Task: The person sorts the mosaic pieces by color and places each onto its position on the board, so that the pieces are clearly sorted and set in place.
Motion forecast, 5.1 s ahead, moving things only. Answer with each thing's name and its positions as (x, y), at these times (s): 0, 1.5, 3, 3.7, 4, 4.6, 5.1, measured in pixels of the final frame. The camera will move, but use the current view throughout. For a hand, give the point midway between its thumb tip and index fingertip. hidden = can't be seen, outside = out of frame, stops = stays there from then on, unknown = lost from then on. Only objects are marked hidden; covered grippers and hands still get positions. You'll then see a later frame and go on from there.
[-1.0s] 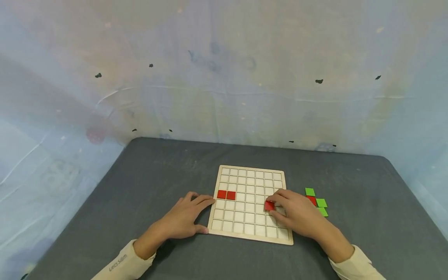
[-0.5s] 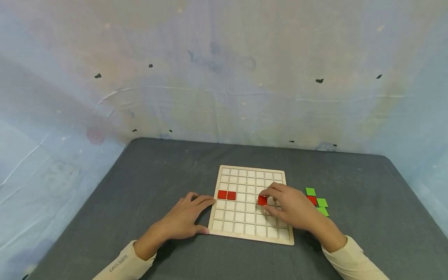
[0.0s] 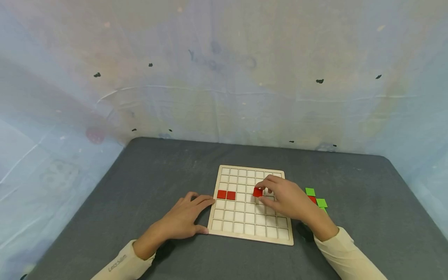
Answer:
red square tile: (258, 192) (244, 193) (240, 196) stops
right hand: (255, 196) (241, 196) (237, 198) (237, 198) (237, 198) (237, 198) (245, 198)

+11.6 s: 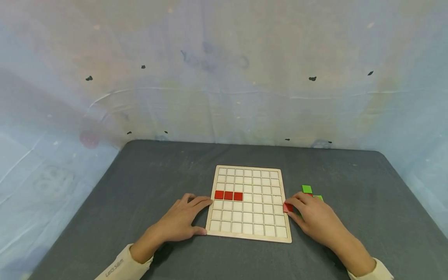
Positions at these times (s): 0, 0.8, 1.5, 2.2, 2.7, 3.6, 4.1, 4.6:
red square tile: (288, 208) (279, 208) (274, 207) (267, 207) (261, 209) (254, 202) (255, 198) (252, 195)
right hand: (284, 210) (276, 210) (270, 209) (262, 209) (256, 212) (250, 204) (251, 200) (248, 198)

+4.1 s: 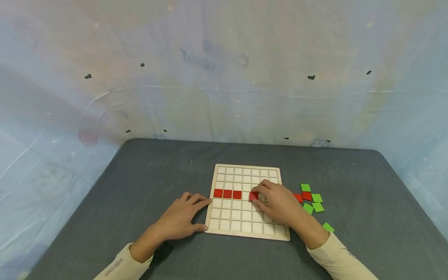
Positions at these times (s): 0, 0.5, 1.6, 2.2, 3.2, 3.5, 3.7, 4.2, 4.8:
right hand: (249, 199) (247, 197) (246, 193) (243, 198) (244, 198) (244, 199) (244, 199) (250, 196) (293, 195)

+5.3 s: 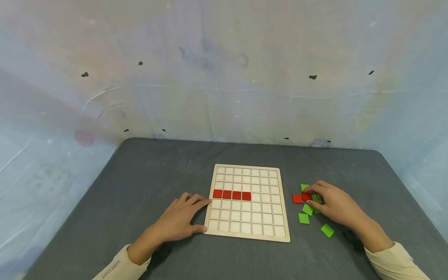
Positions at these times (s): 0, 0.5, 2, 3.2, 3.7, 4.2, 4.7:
red square tile: (307, 197) (307, 196) (307, 193) (300, 197) (296, 198) (288, 200) (282, 200)
right hand: (303, 200) (304, 199) (304, 196) (295, 200) (291, 202) (284, 202) (278, 204)

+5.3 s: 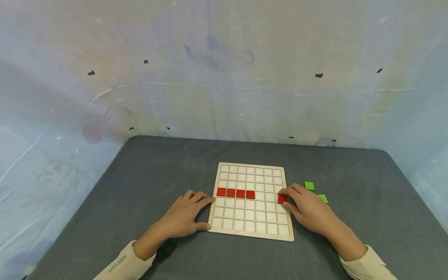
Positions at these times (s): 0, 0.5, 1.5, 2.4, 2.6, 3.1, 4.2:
red square tile: (282, 199) (281, 197) (273, 197) (263, 191) (261, 188) (259, 189) (260, 195)
right hand: (278, 202) (277, 200) (268, 200) (260, 194) (257, 192) (256, 192) (256, 197)

